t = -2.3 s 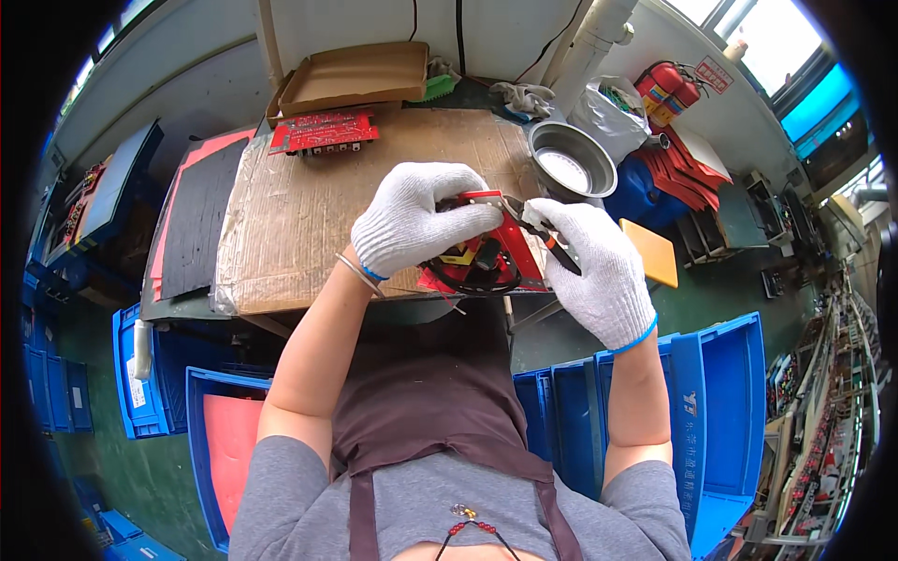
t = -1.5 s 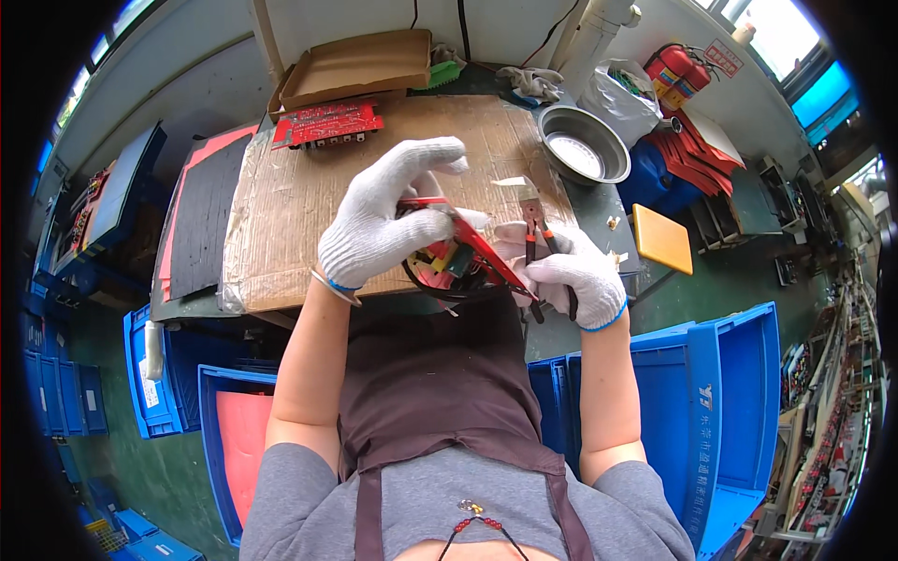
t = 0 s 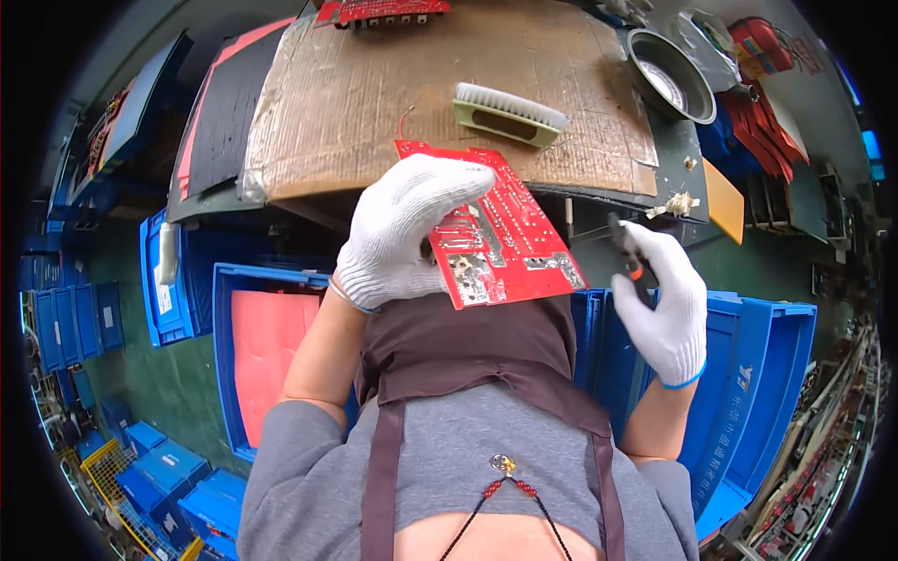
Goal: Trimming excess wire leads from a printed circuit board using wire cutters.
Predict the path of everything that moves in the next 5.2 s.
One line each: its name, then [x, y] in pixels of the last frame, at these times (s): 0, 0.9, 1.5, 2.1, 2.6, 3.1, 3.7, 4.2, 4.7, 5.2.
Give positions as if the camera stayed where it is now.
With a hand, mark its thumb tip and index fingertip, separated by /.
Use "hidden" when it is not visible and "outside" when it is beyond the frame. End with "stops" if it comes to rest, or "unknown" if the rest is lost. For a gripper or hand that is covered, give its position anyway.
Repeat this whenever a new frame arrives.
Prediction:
red printed circuit board: [488, 227] [495, 245] [434, 212] [404, 193] [403, 181] stops
black and orange wire cutters: [631, 259] [598, 271] [678, 246] [604, 240] [451, 171] [449, 175] [439, 157] stops
left hand: [480, 264]/[486, 179] [490, 290]/[508, 223] [378, 196]/[344, 150] [298, 189]/[353, 166] [311, 140]/[364, 120] [311, 145]/[367, 125] stops
right hand: [621, 280]/[621, 226] [595, 291]/[582, 252] [669, 254]/[680, 237] [597, 263]/[603, 223] [462, 199]/[456, 153] [464, 201]/[452, 154] [470, 162]/[436, 135] [472, 152]/[436, 130] stops

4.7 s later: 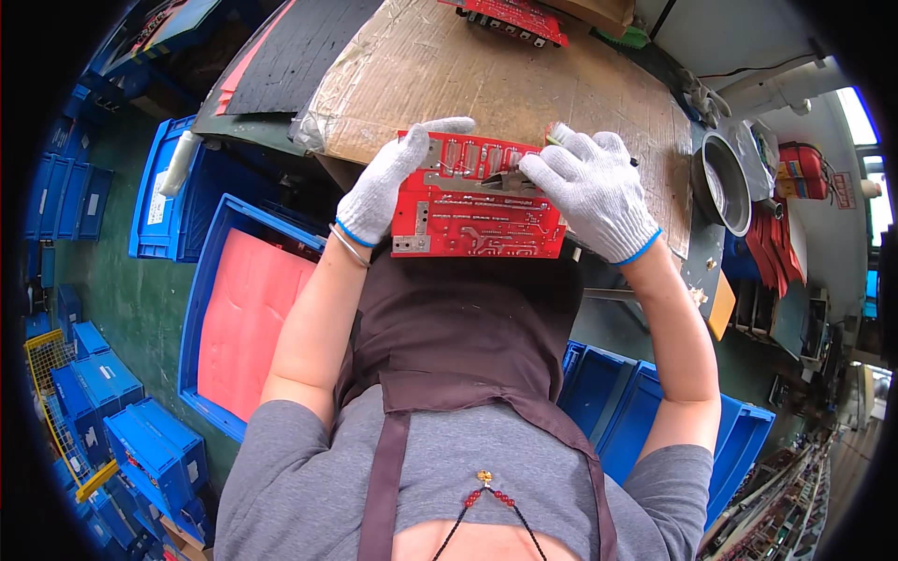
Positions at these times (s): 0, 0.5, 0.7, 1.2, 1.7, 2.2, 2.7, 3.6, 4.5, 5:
red printed circuit board: [474, 198] [473, 197] [472, 196] [490, 203] [476, 198] [478, 200] [479, 202] [484, 226] stops
black and orange wire cutters: [518, 181] [513, 180] [514, 182] [653, 259] [685, 322] [665, 284] [540, 285] [534, 261] stops
left hand: [415, 123]/[463, 127] [413, 121]/[463, 127] [416, 121]/[464, 129] [411, 122]/[461, 130] [399, 113]/[449, 120] [406, 119]/[459, 129] [404, 123]/[454, 131] [413, 170]/[448, 155] [403, 169]/[444, 158] [404, 169]/[445, 158]
right hand: [551, 189]/[526, 162] [544, 188]/[525, 163] [543, 185]/[524, 164] [642, 255]/[653, 238] [675, 330]/[687, 322] [648, 291]/[666, 274] [511, 337]/[512, 269] [520, 294]/[548, 240] [519, 288]/[552, 236] [526, 283]/[546, 236]

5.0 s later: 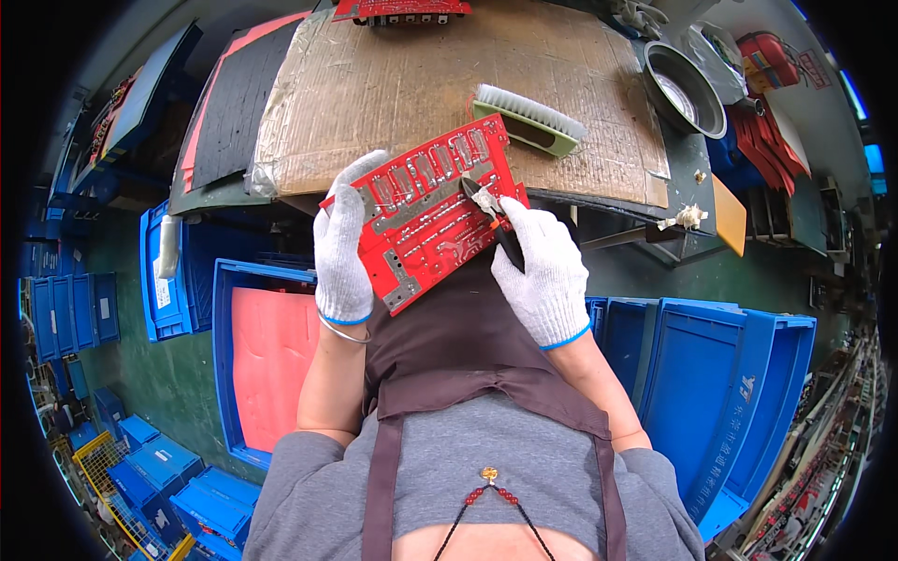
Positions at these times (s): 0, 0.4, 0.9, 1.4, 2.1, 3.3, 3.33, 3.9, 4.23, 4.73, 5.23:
red printed circuit board: [428, 208] [428, 209] [428, 209] [449, 197] [463, 190] [451, 189] stops
black and orange wire cutters: [498, 223] [503, 223] [501, 220] [680, 268] [636, 250] [556, 193] [562, 195] [547, 198] [552, 195] [560, 196] [561, 199]
left hand: [336, 184]/[377, 159] [331, 182]/[374, 158] [332, 183]/[374, 159] [337, 157]/[389, 142] [359, 134]/[414, 125] [356, 137]/[404, 131] [356, 136]/[403, 131] unknown
right hand: [502, 251]/[504, 198] [503, 257]/[510, 200] [502, 256]/[505, 200] [662, 279]/[684, 257] [626, 276]/[642, 232] [549, 221]/[557, 171] [553, 220]/[563, 172] [543, 226]/[557, 176] [547, 225]/[562, 179] [554, 224]/[569, 178] [555, 226]/[571, 179]

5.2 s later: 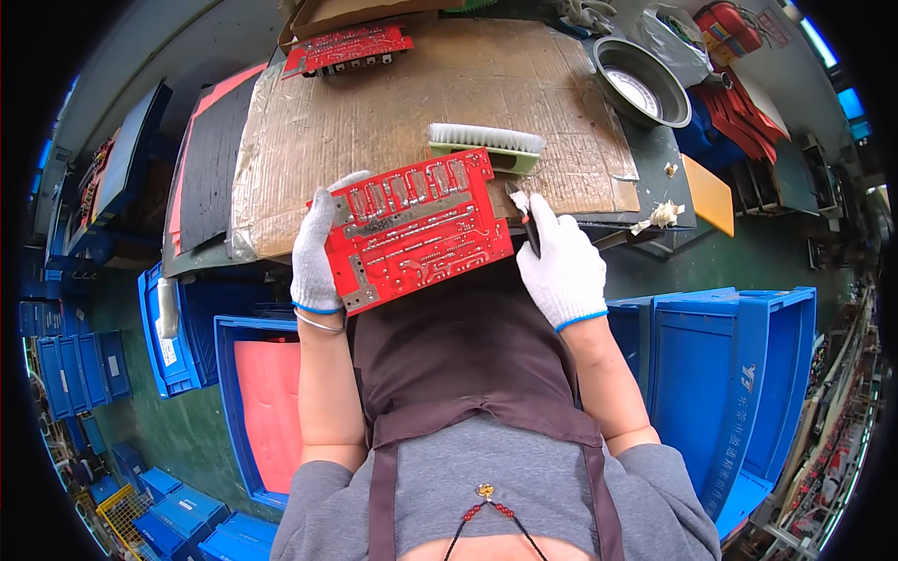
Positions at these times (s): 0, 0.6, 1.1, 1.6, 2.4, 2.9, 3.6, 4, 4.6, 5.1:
red printed circuit board: [415, 227] [414, 227] [414, 231] [413, 227] [415, 230] [353, 234] stops
black and orange wire cutters: [528, 220] [517, 218] [521, 222] [520, 214] [522, 207] [528, 212] [480, 182] [477, 190] [485, 176] [490, 167]
left hand: [313, 192]/[360, 178] [313, 191]/[361, 177] [313, 191]/[361, 178] [315, 189]/[362, 176] [315, 190]/[363, 178] [269, 182]/[317, 180] [274, 188]/[313, 181] stops
right hand: [526, 248]/[535, 198] [516, 246]/[521, 195] [524, 250]/[525, 198] [522, 246]/[527, 194] [526, 232]/[526, 185] [527, 243]/[523, 190] [504, 195]/[463, 162] [508, 191]/[466, 167] [513, 188]/[466, 156] [518, 184]/[473, 152]

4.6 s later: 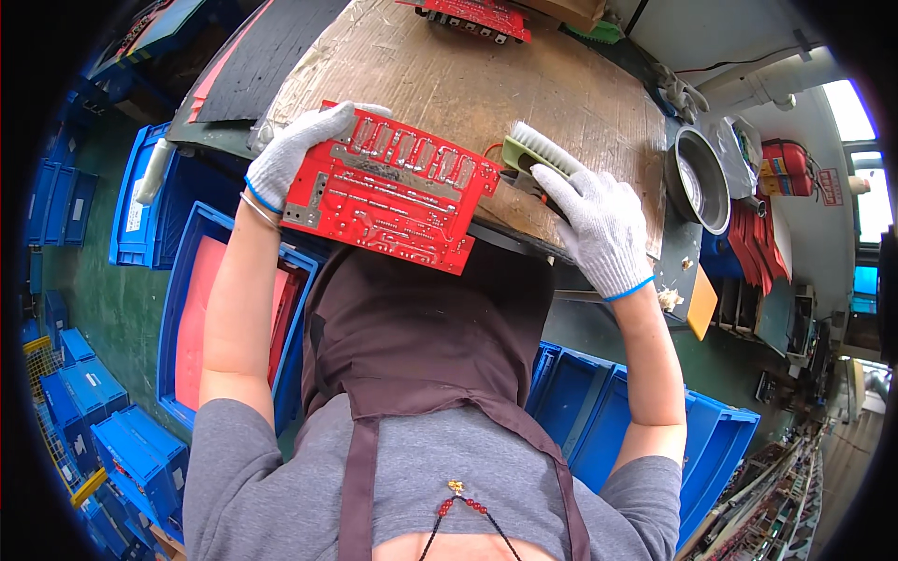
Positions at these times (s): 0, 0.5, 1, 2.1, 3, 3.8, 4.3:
black and orange wire cutters: [540, 195] [548, 189] [534, 199] [535, 204] [497, 189] [549, 213] [447, 197]
right hand: [557, 218]/[535, 169] [562, 217]/[542, 169] [554, 221]/[536, 170] [538, 233]/[533, 179] [483, 213]/[501, 170] [521, 237]/[543, 208] [457, 232]/[454, 175]

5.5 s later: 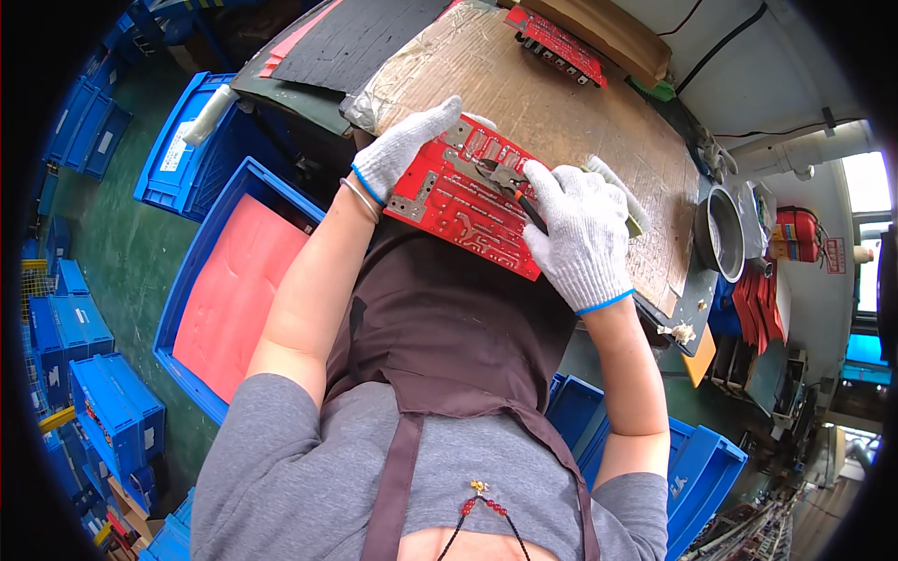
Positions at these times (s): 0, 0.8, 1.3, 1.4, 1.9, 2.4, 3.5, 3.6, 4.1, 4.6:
red printed circuit board: [474, 196] [473, 201] [473, 194] [473, 201] [475, 201] [480, 190] [565, 242] [586, 220] [515, 193] [513, 179]
black and orange wire cutters: [518, 192] [527, 175] [487, 247] [511, 199] [516, 171] [490, 251] [566, 279] [522, 291] [572, 269] [615, 238]
left hand: [450, 101]/[486, 129] [456, 103]/[488, 134] [454, 101]/[486, 131] [453, 102]/[486, 132] [454, 103]/[486, 132] [453, 102]/[484, 129] [594, 214]/[580, 173] [600, 234]/[588, 184] [474, 96]/[494, 105] [441, 101]/[474, 114]
right hand: [531, 222]/[529, 170] [548, 188]/[538, 160] [519, 255]/[498, 221] [533, 226]/[518, 179] [534, 202]/[522, 159] [514, 278]/[492, 229] [537, 272]/[539, 258] [525, 269]/[526, 257] [550, 278]/[548, 263] [624, 230]/[596, 221]

